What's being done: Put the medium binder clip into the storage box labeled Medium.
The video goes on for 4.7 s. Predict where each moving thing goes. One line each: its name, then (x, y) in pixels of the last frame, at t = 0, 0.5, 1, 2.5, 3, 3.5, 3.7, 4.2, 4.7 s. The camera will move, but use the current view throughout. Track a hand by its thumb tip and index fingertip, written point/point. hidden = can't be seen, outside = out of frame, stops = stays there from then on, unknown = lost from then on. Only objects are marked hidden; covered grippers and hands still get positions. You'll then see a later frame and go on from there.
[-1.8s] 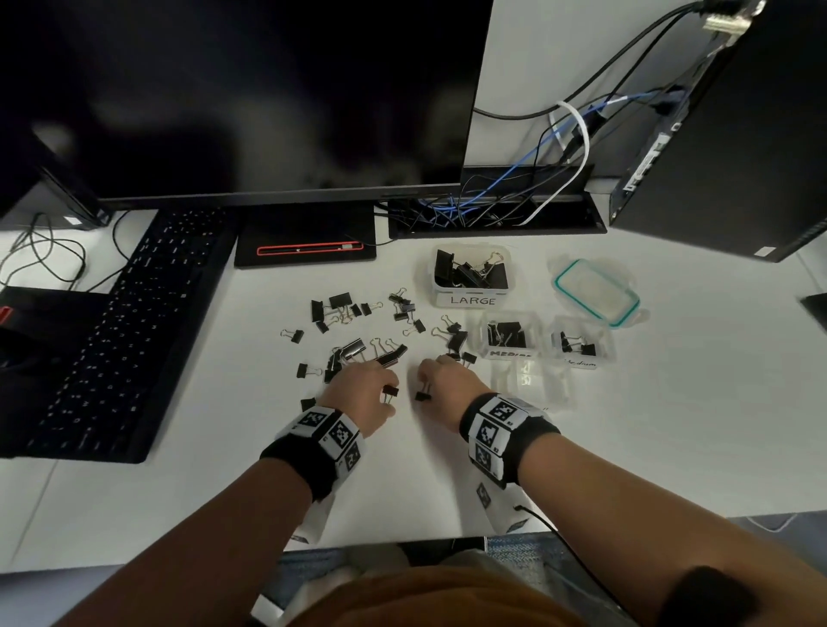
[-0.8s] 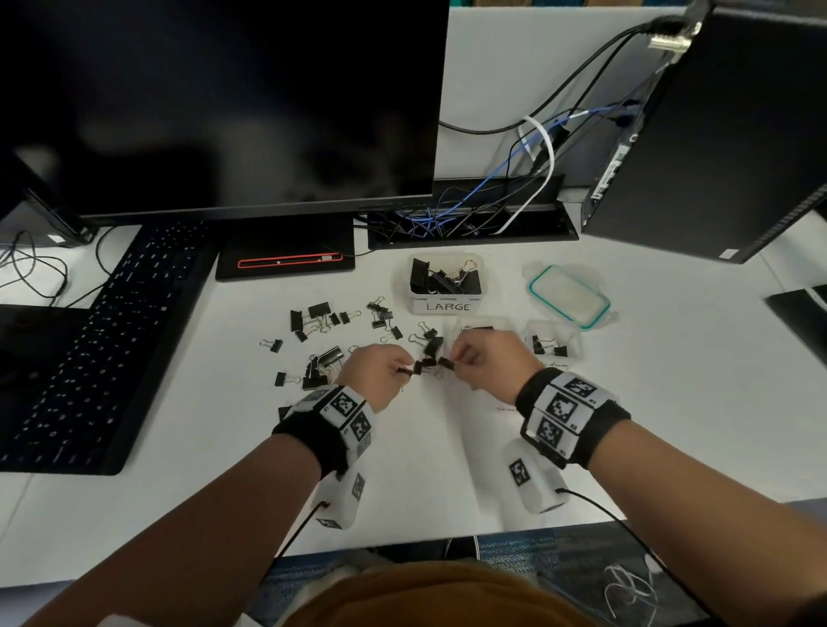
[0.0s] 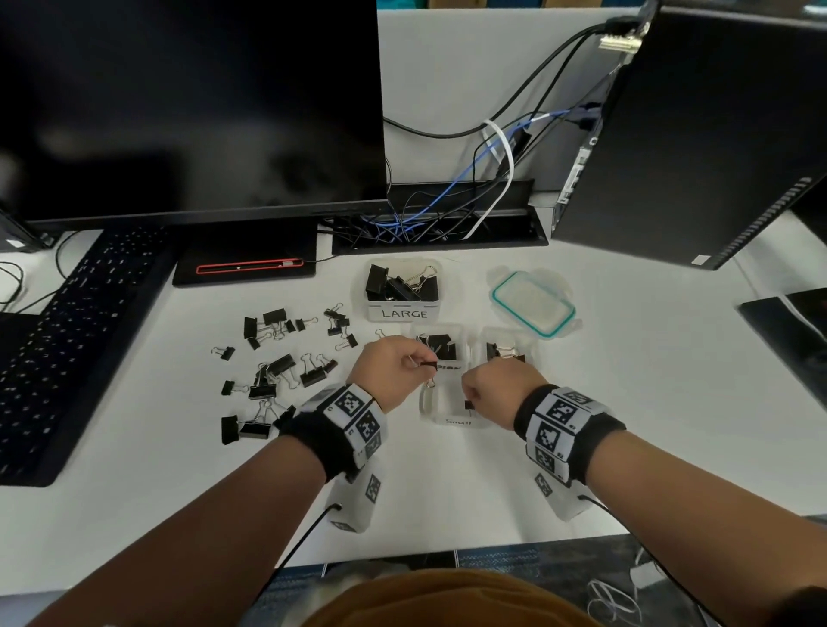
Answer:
small black binder clip: (429, 365) (447, 389) hidden (452, 400) stops
small black binder clip: hidden hidden hidden (365, 380) (350, 381) (337, 364) (345, 358) (401, 361) (437, 373)
small black binder clip: hidden hidden hidden hidden (384, 388) (380, 387) (387, 370) (466, 378) (476, 389)
left hand: (432, 366)/(436, 358) (460, 391)/(462, 394) (457, 388)/(462, 394) (369, 384)/(373, 368) (350, 383)/(349, 375) (335, 372)/(339, 359) (348, 363)/(347, 353) (400, 368)/(403, 354) (436, 377)/(442, 358)
right hand: (482, 392)/(471, 397) (489, 381)/(484, 373) (488, 376)/(484, 368) (394, 393)/(392, 377) (391, 388)/(394, 377) (377, 389)/(383, 376) (394, 370)/(387, 365) (474, 373)/(463, 374) (484, 387)/(467, 385)

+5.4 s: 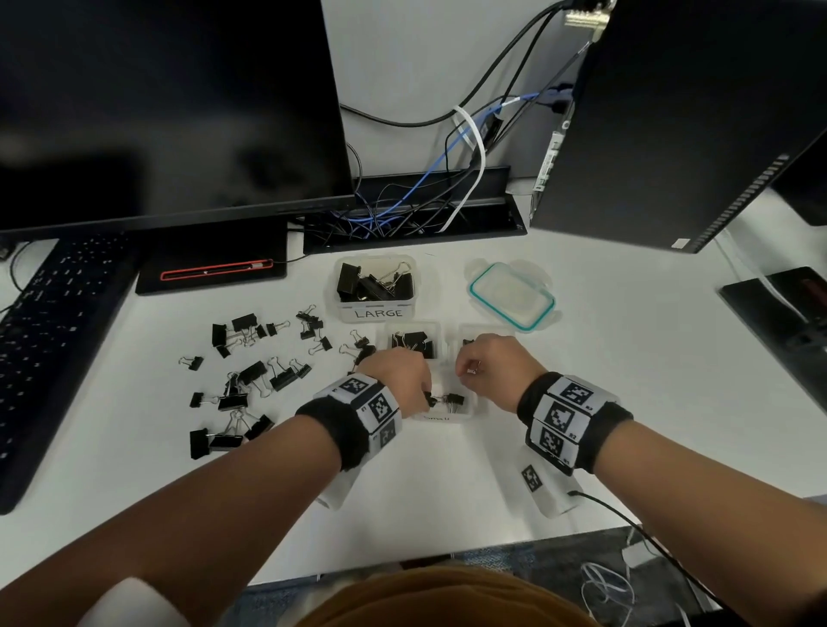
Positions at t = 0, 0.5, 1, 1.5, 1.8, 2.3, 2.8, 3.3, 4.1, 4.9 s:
medium black binder clip: (283, 379) (283, 379) (282, 378) (281, 377) (282, 379) (277, 370) (317, 346) (386, 349) (384, 337) (404, 345)
small black binder clip: (304, 371) (304, 371) (304, 371) (304, 371) (302, 372) (321, 375) (358, 362) (456, 377) (451, 400) hidden
left hand: (425, 399)/(433, 388) (412, 378)/(414, 371) (309, 369)/(317, 355) (285, 383)/(283, 363) (286, 382)/(283, 370) (278, 372)/(280, 363) (318, 349)/(320, 336) (384, 353)/(389, 337) (384, 339)/(387, 325) (401, 346)/(406, 331)
right hand: (467, 374)/(458, 375) (452, 369)/(447, 366) (359, 368)/(354, 363) (323, 391)/(316, 377) (311, 386)/(301, 360) (318, 374)/(325, 365) (352, 367)/(356, 355) (454, 384)/(448, 368) (454, 393)/(441, 381) (433, 351)/(430, 319)

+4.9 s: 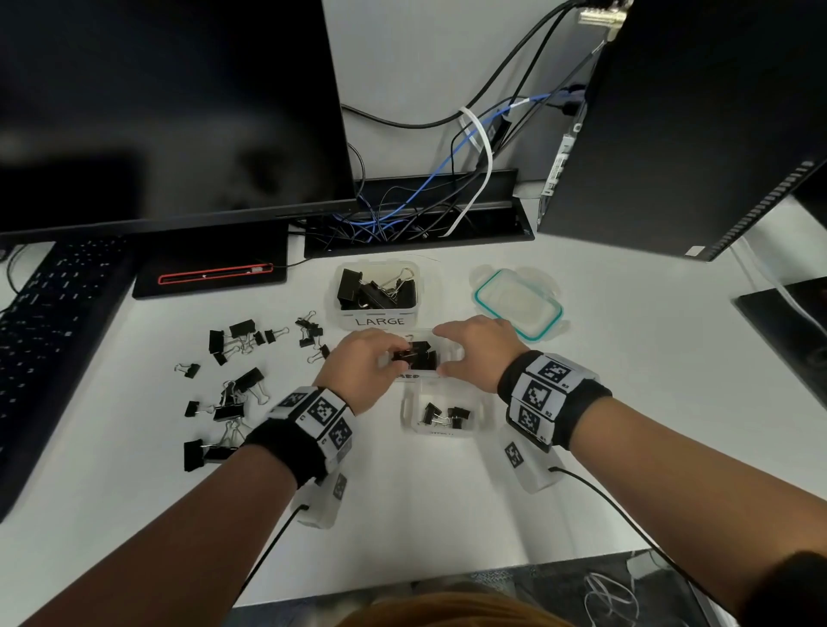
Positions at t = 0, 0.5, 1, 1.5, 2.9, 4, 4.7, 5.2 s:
medium black binder clip: (248, 380) (248, 380) (248, 380) (248, 380) (246, 380) (264, 369) (340, 360) (361, 362)
small black binder clip: (324, 351) (324, 351) (324, 351) (324, 351) (324, 351) (327, 376) (408, 369) (443, 411)
left hand: (403, 357)/(408, 340) (414, 350)/(432, 343) (414, 360)/(420, 334) (401, 351)/(404, 334) (246, 382)/(247, 369) (269, 367)/(276, 367) (340, 359)/(351, 348) (365, 365)/(371, 353)
right hand: (436, 362)/(433, 328) (435, 362)/(433, 333) (438, 364)/(416, 340) (435, 365)/(427, 346) (320, 404)/(320, 374) (326, 379)/(331, 372) (405, 375)/(405, 366) (447, 412)/(446, 410)

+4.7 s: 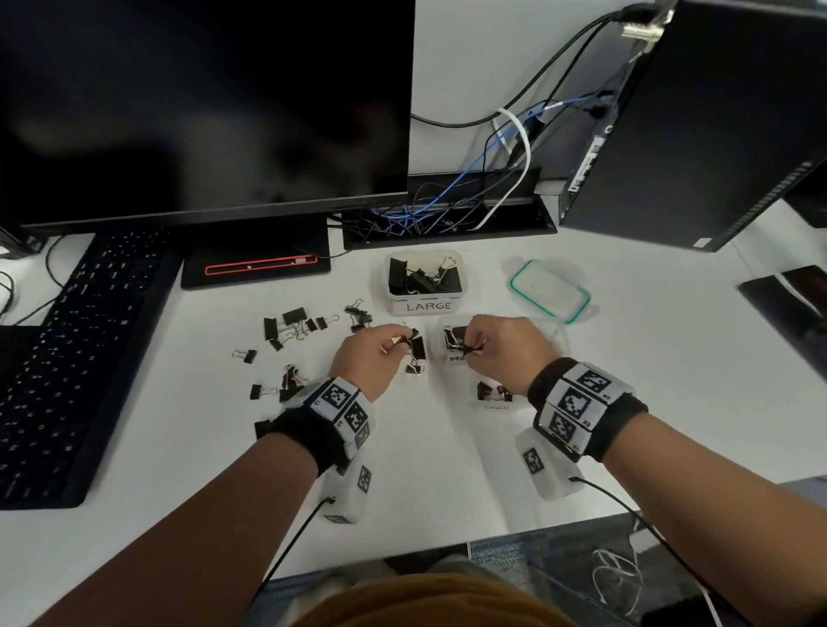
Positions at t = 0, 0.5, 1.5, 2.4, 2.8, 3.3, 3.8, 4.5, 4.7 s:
medium black binder clip: (403, 341) (426, 342) (462, 325) (466, 332) (461, 334) hidden hidden hidden hidden
small black binder clip: (468, 348) (500, 386) hidden hidden hidden hidden hidden hidden hidden
left hand: (404, 339)/(412, 330) (427, 345)/(432, 334) (457, 324)/(458, 316) (453, 325)/(453, 318) (464, 336)/(458, 324) (422, 338)/(417, 321) (341, 375)/(342, 355) (281, 415)/(293, 383) (279, 413)/(292, 383)
right hand: (468, 352)/(465, 344) (503, 387)/(501, 385) (490, 324)/(483, 332) (491, 333)/(481, 309) (491, 334)/(481, 308) (470, 334)/(459, 312) (405, 375)/(396, 354) (329, 427)/(340, 394) (307, 432)/(321, 395)

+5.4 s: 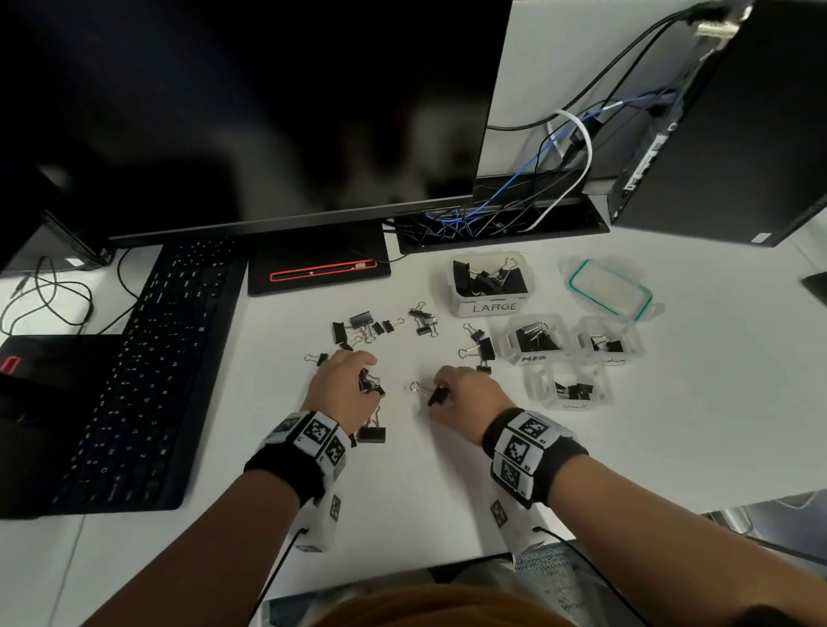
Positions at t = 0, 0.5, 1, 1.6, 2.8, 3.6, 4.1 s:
medium black binder clip: (438, 396) (455, 393) (475, 380) (493, 366) (615, 330) (619, 347) (620, 347)
medium black binder clip: (367, 384) (376, 387) (382, 379) (389, 371) (534, 309) (548, 307) (577, 311)
left hand: (372, 389)/(374, 358) (378, 385)/(377, 376) (380, 388)/(382, 365) (385, 369)/(383, 359) (537, 312)/(544, 300) (549, 311)/(555, 296) (578, 317)/(581, 304)
right hand: (433, 403)/(434, 381) (453, 400)/(451, 383) (473, 385)/(471, 368) (490, 372)/(485, 355) (618, 340)/(610, 328) (622, 349)/(609, 346) (629, 352)/(613, 318)

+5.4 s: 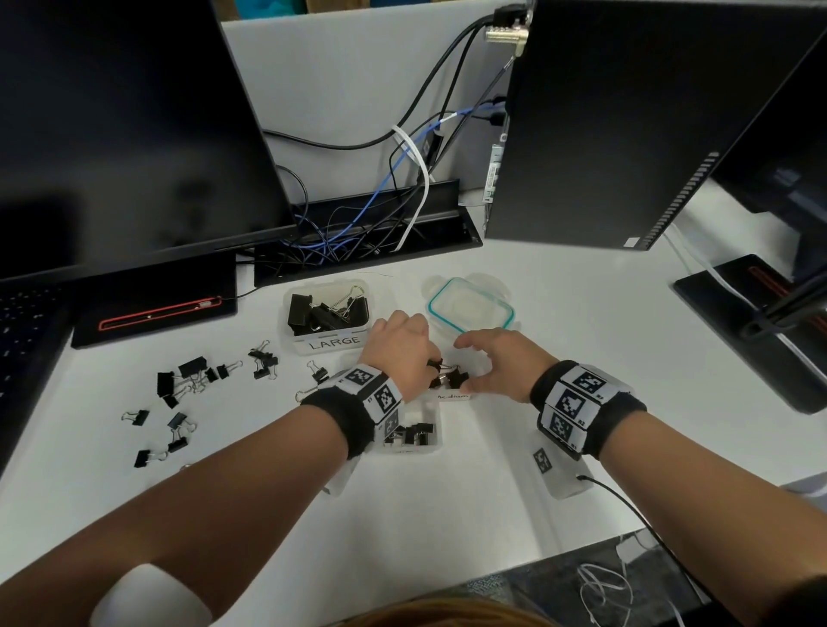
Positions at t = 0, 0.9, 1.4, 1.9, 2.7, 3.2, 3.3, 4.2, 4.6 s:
small black binder clip: (319, 374) (319, 374) (319, 374) (319, 374) (319, 374) (319, 374) (319, 374) (295, 391) (299, 415)
left hand: (440, 359)/(447, 350) (440, 364)/(439, 356) (440, 361)/(440, 345) (358, 376)/(365, 360) (258, 426)/(268, 399) (295, 391)/(308, 369) (298, 383)/(319, 361) (282, 386)/(285, 387) (288, 408)/(295, 408)
right hand: (461, 384)/(456, 339) (461, 384)/(454, 339) (460, 385)/(453, 339) (409, 382)/(407, 351) (306, 425)/(311, 402) (321, 426)/(321, 410) (321, 425)/(323, 411) (315, 417)/(327, 407) (320, 421)/(327, 413)

